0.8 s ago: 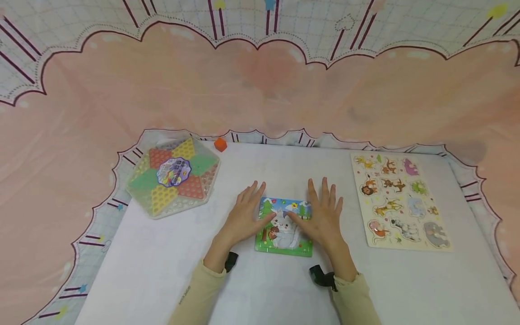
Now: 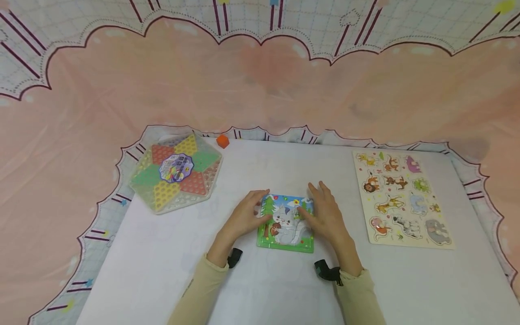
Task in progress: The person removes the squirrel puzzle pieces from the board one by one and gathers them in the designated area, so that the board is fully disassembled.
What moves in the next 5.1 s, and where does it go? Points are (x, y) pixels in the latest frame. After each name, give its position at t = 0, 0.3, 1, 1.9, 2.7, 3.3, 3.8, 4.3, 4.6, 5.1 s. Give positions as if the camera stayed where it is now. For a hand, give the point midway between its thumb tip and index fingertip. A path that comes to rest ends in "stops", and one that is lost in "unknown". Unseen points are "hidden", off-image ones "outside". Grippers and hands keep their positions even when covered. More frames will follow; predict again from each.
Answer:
left hand: (265, 204) (270, 210) (275, 221) (276, 225) (270, 228) stops
right hand: (298, 197) (300, 197) (301, 199) (296, 205) stops

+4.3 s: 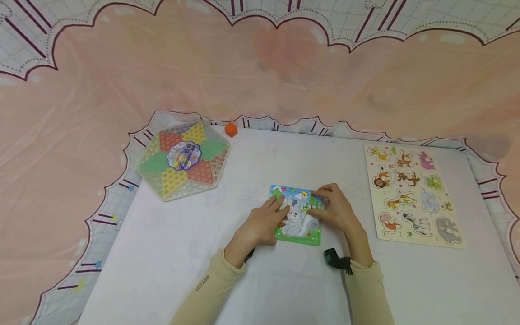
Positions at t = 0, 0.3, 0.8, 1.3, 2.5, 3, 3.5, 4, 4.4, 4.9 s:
puzzle piece with yellow flower and trees: (310, 200) (310, 200) (310, 200) (309, 199) (320, 146) stops
right hand: (304, 203) (304, 203) (305, 202) (307, 197) (320, 141) (320, 140) (320, 141) (320, 142) (321, 142) (327, 144)

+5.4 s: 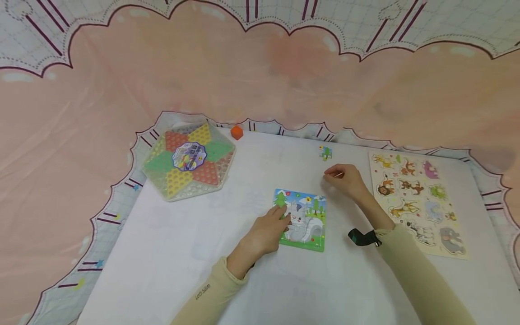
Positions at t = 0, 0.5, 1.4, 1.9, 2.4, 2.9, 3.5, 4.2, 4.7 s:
puzzle piece with blue sky and squirrel ears: (299, 203) (299, 203) (299, 203) (299, 203) (299, 203) (299, 203) (299, 203) (298, 199) (303, 186)
right hand: (320, 176) (305, 204) (300, 202) (298, 201) (300, 198) (304, 199) (304, 203) (300, 201) (305, 182)

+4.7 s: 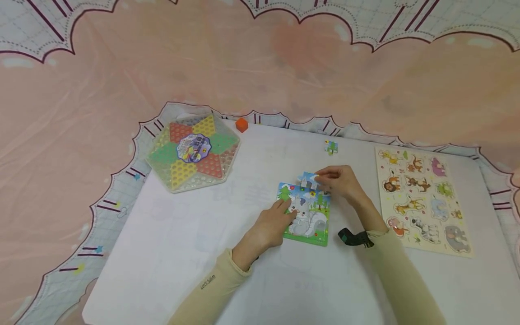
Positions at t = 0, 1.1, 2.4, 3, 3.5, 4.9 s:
puzzle piece with blue sky and squirrel ears: (308, 181) (313, 142) stops
right hand: (310, 177) (314, 140) (312, 145) stops

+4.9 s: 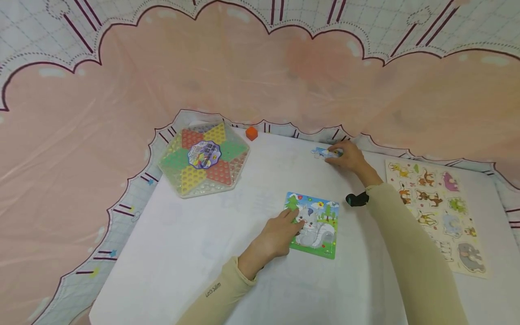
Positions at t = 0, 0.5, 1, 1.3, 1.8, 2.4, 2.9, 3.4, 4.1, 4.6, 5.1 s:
puzzle piece with green pine tree: (293, 204) (293, 204) (293, 204) (293, 204) (293, 204) (293, 204) (293, 204) (293, 204) (294, 203) (303, 167) (304, 150)
right hand: (322, 156) (322, 156) (318, 159) (303, 189) (300, 199) (300, 196) (299, 196) (295, 201) (294, 199) (302, 160) (301, 145)

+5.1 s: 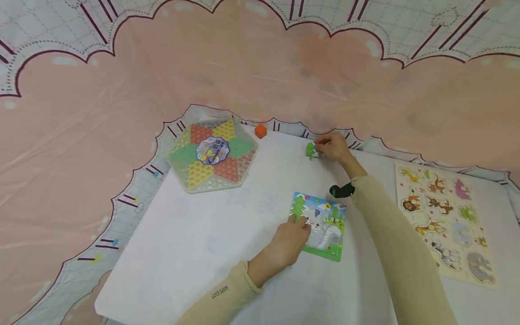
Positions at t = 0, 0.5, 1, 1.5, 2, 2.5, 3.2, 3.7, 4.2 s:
right hand: (310, 145) (310, 146) (307, 149) (309, 151) (309, 149) (336, 165) (335, 226) (327, 230) (331, 229)

